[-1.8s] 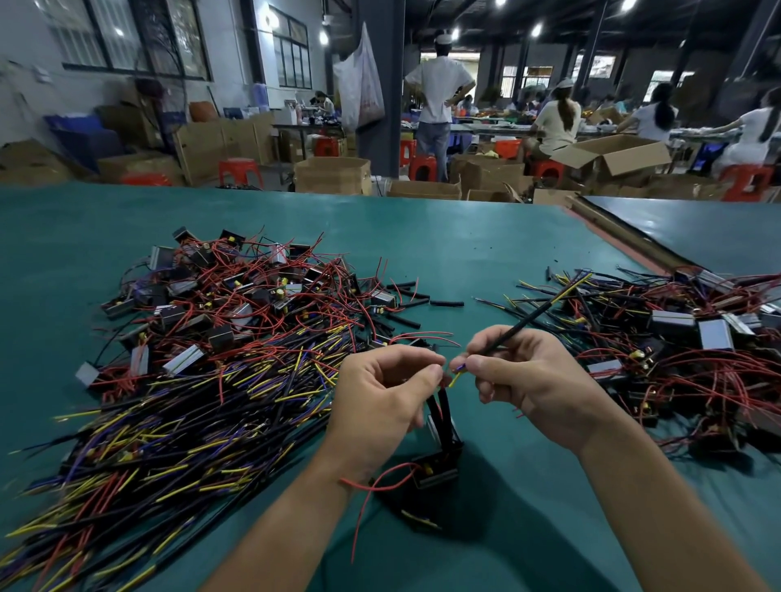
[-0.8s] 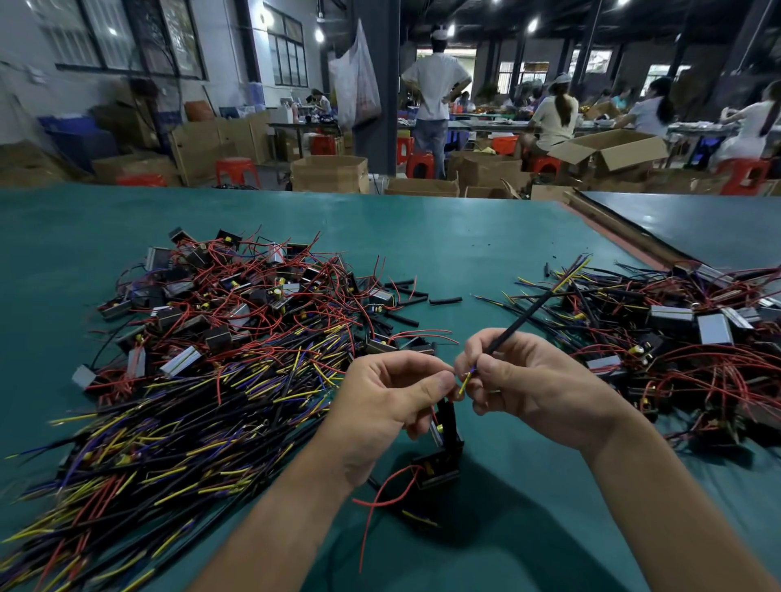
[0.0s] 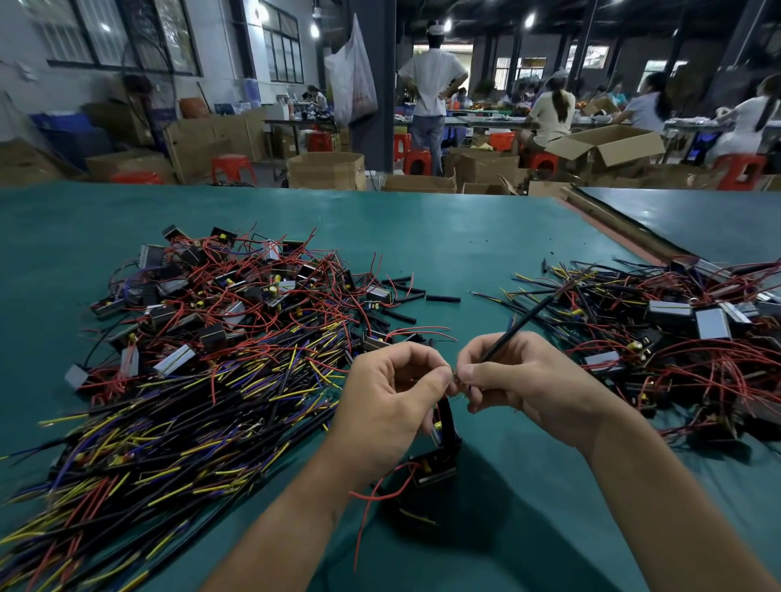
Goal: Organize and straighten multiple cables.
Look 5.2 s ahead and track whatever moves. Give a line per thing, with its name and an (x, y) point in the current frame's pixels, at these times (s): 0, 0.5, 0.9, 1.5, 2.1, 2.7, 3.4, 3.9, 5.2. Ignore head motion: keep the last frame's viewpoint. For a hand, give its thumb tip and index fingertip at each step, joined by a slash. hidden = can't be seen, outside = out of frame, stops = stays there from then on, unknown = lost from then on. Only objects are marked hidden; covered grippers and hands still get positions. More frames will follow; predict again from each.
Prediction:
left hand: (443, 371)/(448, 380) (435, 365)/(434, 367) (457, 384)/(452, 364) (442, 373)/(451, 363) (441, 378)/(444, 390) (454, 383)/(460, 394) (464, 400)/(463, 410) (455, 390)/(460, 398) (467, 390)/(451, 403)
right hand: (457, 376)/(456, 379) (447, 374)/(452, 381) (448, 365)/(452, 378) (444, 363)/(449, 375) (451, 371)/(451, 376) (461, 377)/(456, 373) (461, 397)/(455, 376) (467, 387)/(450, 362) (462, 383)/(455, 364)

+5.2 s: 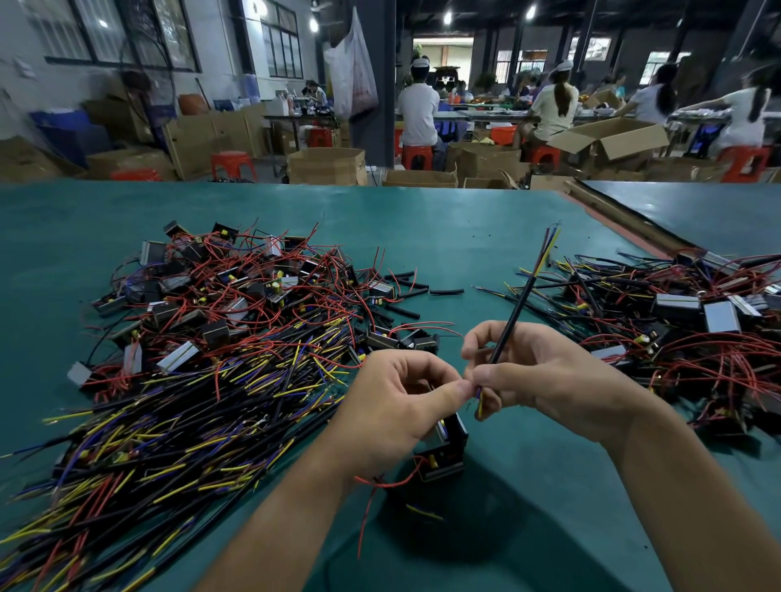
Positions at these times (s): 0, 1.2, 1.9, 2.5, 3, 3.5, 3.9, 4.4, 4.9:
wire harness with black sleeved cable, black modules and red leads: (454, 428) (457, 445) (459, 438) (453, 423) (453, 421) (453, 421) (454, 422) (455, 425) (458, 429)
left hand: (476, 384)/(460, 398) (473, 385)/(470, 389) (472, 382)/(474, 385) (464, 375)/(466, 379) (465, 375)/(472, 381) (464, 370)/(463, 383) (464, 376)/(468, 371) (459, 374)/(467, 365) (462, 377)/(467, 375)
right hand: (471, 378)/(463, 358) (465, 383)/(471, 400) (469, 386)/(464, 394) (466, 378)/(465, 378) (468, 362)/(467, 376) (462, 355)/(467, 364) (462, 363)/(465, 360) (468, 367)/(467, 364) (465, 367)/(468, 365)

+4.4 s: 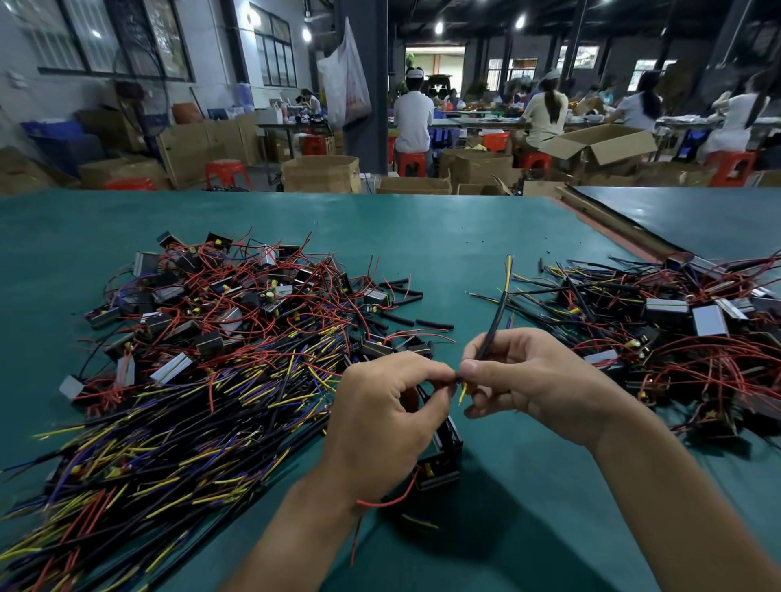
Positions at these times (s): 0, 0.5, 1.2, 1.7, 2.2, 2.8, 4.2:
wire harness with black sleeved cable, black modules and red leads: (448, 433) (451, 438) (447, 430) (448, 425) (451, 421) (451, 419) (457, 421)
left hand: (451, 383)/(459, 374) (454, 386)/(459, 384) (454, 402)/(444, 380) (448, 396)/(442, 381) (446, 388)/(455, 383) (441, 379)/(438, 380) (446, 381)/(443, 378)
right hand: (459, 376)/(459, 372) (457, 376)/(460, 374) (466, 374)/(468, 361) (466, 363)/(472, 344) (460, 356)/(470, 345) (459, 355)/(466, 353) (465, 378)/(453, 382)

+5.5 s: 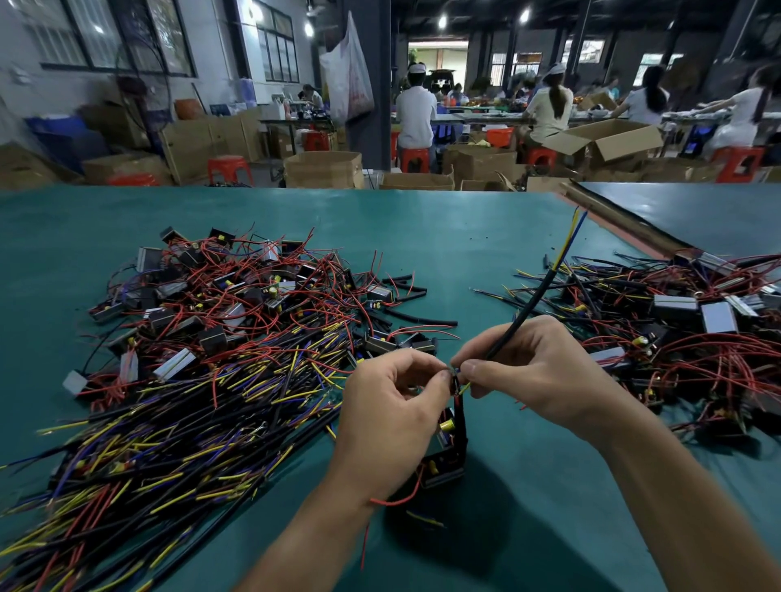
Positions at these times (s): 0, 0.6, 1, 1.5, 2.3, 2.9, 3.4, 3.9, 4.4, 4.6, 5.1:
left hand: (450, 373)/(457, 382) (464, 380)/(467, 387) (465, 379)/(466, 390) (480, 409)/(470, 397) (459, 383)/(463, 397) (449, 372)/(454, 385) (461, 385)/(464, 392) (468, 391)/(463, 403) (463, 388)/(460, 394) (457, 377)/(457, 388) (459, 383)/(459, 386)
right hand: (462, 368)/(454, 370) (462, 368)/(457, 370) (464, 367)/(455, 374) (463, 368)/(456, 376) (463, 367)/(456, 374) (460, 377)/(459, 377) (460, 377)/(464, 381) (456, 380)/(457, 383) (459, 377)/(456, 363) (462, 368)/(462, 362) (461, 356)/(447, 336)

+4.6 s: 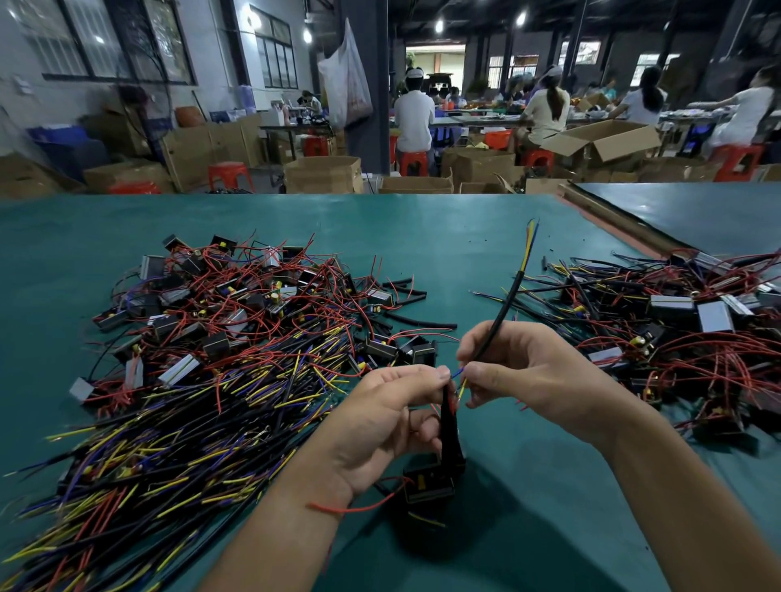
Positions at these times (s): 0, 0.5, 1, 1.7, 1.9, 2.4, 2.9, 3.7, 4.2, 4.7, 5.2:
wire harness with black sleeved cable, black modules and red leads: (448, 425) (453, 424) (456, 426) (443, 427) (442, 436) (434, 415) (435, 421) (436, 404) (441, 404) stops
left hand: (456, 379)/(456, 390) (459, 385)/(459, 388) (458, 387)/(458, 394) (437, 366)/(439, 371) (437, 352)/(434, 374) (424, 356)/(427, 360) (419, 353)/(412, 347) (409, 333)/(417, 352) (402, 337)/(416, 358) (405, 337)/(422, 350) (404, 344)/(411, 339)
right hand: (461, 371)/(461, 364) (460, 359)/(447, 339) (459, 360)/(442, 338) (437, 405)/(434, 395) (427, 415)/(429, 413) (431, 393)/(439, 401) (417, 414)/(442, 411) (424, 377)/(427, 385) (423, 379)/(425, 390) (427, 373)/(432, 388) (431, 379)/(438, 392)

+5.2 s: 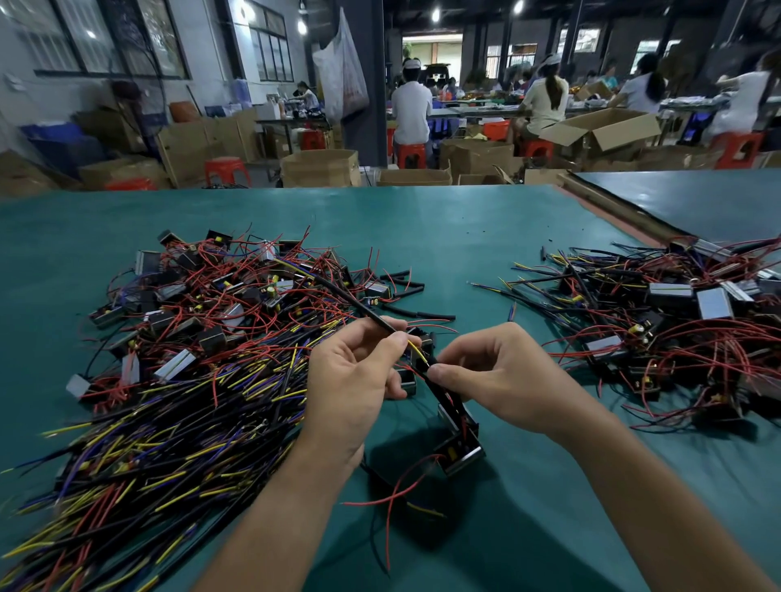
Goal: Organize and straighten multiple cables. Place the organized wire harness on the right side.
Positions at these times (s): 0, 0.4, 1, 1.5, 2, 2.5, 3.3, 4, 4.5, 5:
wire harness with black sleeved cable, black modules and red leads: (442, 392) (443, 392) (446, 391) (447, 392) (457, 387) (465, 387) (444, 387) (472, 377) (601, 308) (605, 322)
left hand: (400, 336)/(406, 330) (405, 339)/(412, 339) (410, 337)/(427, 343) (415, 337)/(432, 346) (452, 378)/(445, 349) (450, 372)/(444, 370) (440, 359)/(441, 359) (420, 360)/(417, 370) (452, 401)/(446, 405) (456, 406)/(446, 411)
right hand: (427, 370)/(434, 383) (426, 369)/(435, 382) (425, 363)/(428, 377) (432, 362)/(417, 369) (440, 343)/(435, 347) (449, 339)/(458, 356) (442, 343)/(435, 349) (483, 301)/(490, 318) (585, 229)/(586, 237) (399, 314)/(371, 288)

